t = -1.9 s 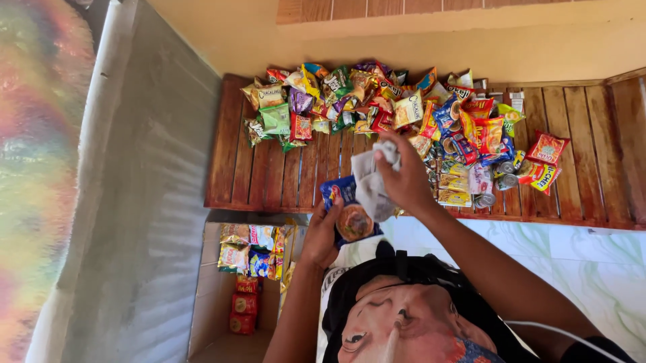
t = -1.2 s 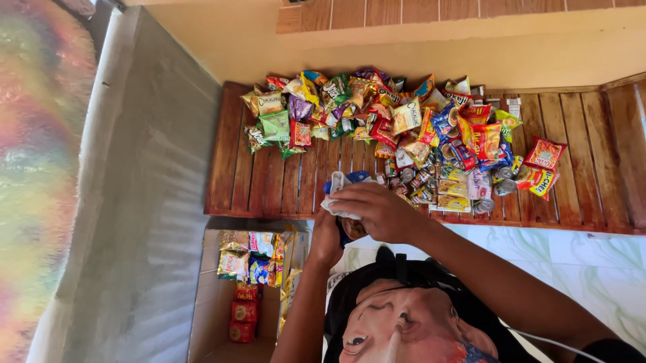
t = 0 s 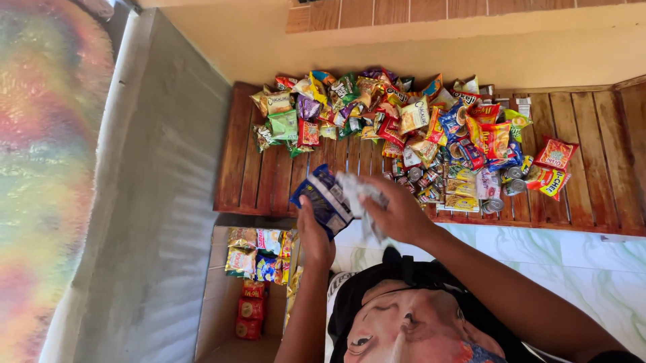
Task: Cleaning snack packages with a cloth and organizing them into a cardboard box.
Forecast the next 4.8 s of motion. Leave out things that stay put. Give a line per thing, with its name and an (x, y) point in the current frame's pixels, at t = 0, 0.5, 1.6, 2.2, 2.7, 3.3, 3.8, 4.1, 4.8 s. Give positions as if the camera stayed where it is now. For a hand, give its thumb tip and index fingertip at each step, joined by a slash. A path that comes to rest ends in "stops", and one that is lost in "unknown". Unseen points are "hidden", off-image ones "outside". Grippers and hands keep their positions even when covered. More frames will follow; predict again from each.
blue instant noodle packet: (323, 202) (338, 212) (321, 206) (338, 212) (318, 235) (316, 248) (313, 259) (316, 249) (328, 248)
white wiping cloth: (363, 202) (359, 192) (368, 220) (352, 224) (326, 221) (316, 208) (293, 240) (300, 215) (313, 217)
left hand: (300, 199)/(318, 188) (325, 197)/(335, 193) (296, 199)/(319, 186) (328, 205)/(347, 200) (316, 224)/(317, 215) (322, 263)/(317, 230) (314, 260)/(307, 229) (319, 257)/(319, 235) (330, 254)/(330, 230)
right hand: (359, 207)/(354, 185) (361, 199)/(358, 173) (364, 224)/(357, 209) (367, 238)/(347, 234) (325, 235)/(317, 207) (304, 214)/(310, 202) (286, 241)/(283, 216) (292, 221)/(302, 204) (304, 218)/(313, 213)

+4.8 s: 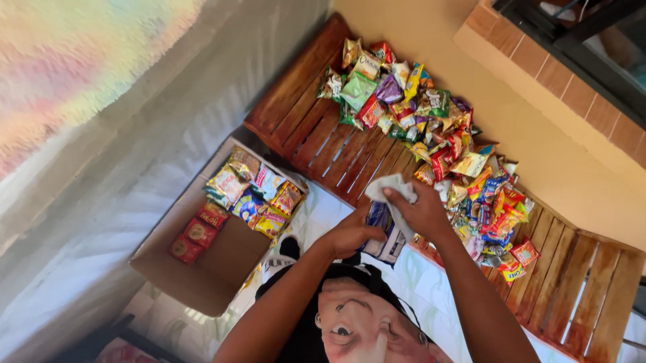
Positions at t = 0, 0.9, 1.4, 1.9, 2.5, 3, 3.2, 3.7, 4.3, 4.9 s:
blue instant noodle packet: (384, 231) (377, 190) (389, 193) (381, 192) (393, 223) (395, 197) (389, 188) (389, 199) (400, 218) (373, 203)
white wiping cloth: (392, 196) (396, 216) (405, 195) (399, 217) (384, 202) (425, 166) (410, 203) (411, 207) (392, 197) (381, 228)
left hand: (385, 238)/(393, 216) (357, 169)/(386, 171) (390, 176)/(399, 180) (374, 172)/(385, 176) (376, 190)/(394, 193) (400, 193)/(396, 179) (387, 177)/(391, 173) (381, 184)/(391, 183) (417, 230)/(407, 204) (356, 197)/(383, 198)
right hand: (386, 193)/(390, 191) (401, 220)/(401, 198) (408, 185)/(411, 181) (402, 214)/(405, 211) (396, 208)/(396, 181) (436, 161)/(429, 158) (412, 202)/(411, 185) (417, 215)/(421, 199) (404, 193)/(407, 181) (399, 243)/(384, 226)

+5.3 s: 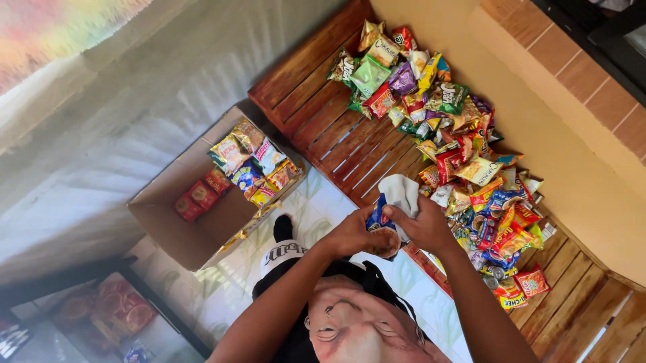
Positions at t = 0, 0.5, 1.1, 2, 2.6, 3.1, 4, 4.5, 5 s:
blue instant noodle packet: (383, 226) (349, 191) (340, 157) (229, 177) (212, 179) (223, 175) (206, 184) stops
white wiping cloth: (400, 198) (391, 184) (400, 173) (364, 179) stops
left hand: (394, 240)/(395, 219) (353, 199)/(352, 195) (331, 164)/(337, 167) (233, 201)/(232, 203) (220, 192)/(223, 193) (230, 182)/(229, 186) (218, 204)/(219, 203) (282, 198)/(284, 195) (407, 212)/(408, 212)
right hand: (390, 208)/(396, 191) (364, 165)/(370, 164) (376, 148)/(376, 153) (235, 171)/(239, 173) (218, 173)/(221, 178) (234, 184)/(234, 183) (219, 193)/(221, 194) (307, 196)/(306, 193) (422, 233)/(425, 230)

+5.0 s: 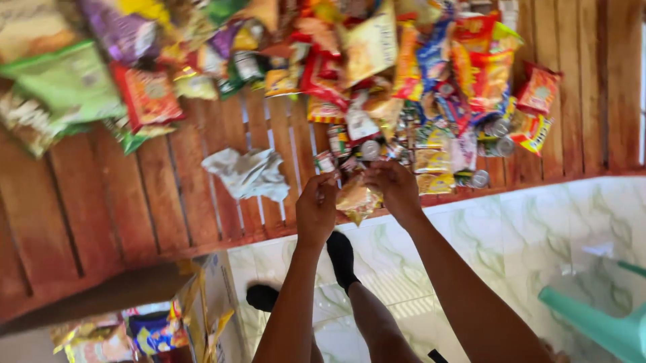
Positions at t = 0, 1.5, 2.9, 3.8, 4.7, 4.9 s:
white wiping cloth: (247, 173) (247, 173) (264, 224) outside outside outside
red and blue Ho-Mi noodle packet: (452, 109) (352, 197) (206, 299) outside outside outside
left hand: (332, 184)/(332, 179) (315, 205)/(309, 200) (191, 290)/(202, 281) outside outside outside
right hand: (372, 177)/(371, 168) (371, 207)/(367, 198) (260, 227)/(257, 208) outside outside outside

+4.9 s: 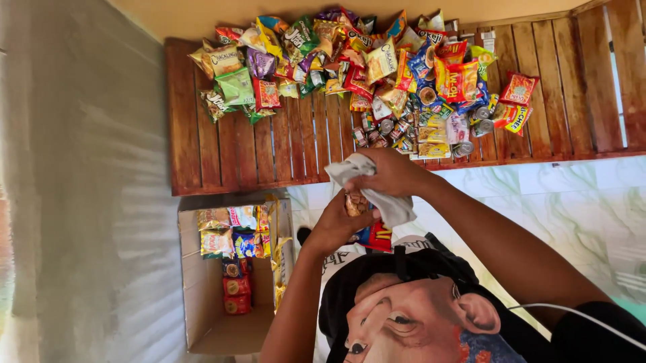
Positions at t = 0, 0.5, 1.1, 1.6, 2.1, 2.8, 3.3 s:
white wiping cloth: (369, 188) (377, 153) (356, 176) (352, 209) (357, 206) (361, 165) (338, 203)
red and blue Ho-Mi noodle packet: (367, 220) (367, 206) (341, 204) (325, 198) (342, 218) (339, 209) (323, 212)
left hand: (376, 215)/(366, 196) (374, 209)/(366, 193) (319, 192)/(337, 183) (308, 191)/(323, 189) (324, 203)/(342, 190) (310, 206)/(323, 191) (307, 208)/(311, 189)
right hand: (347, 186)/(353, 171) (370, 122)/(374, 134) (358, 190)/(362, 164) (367, 231)/(356, 216) (352, 209)/(345, 190) (362, 163)/(361, 148) (337, 219)/(342, 188)

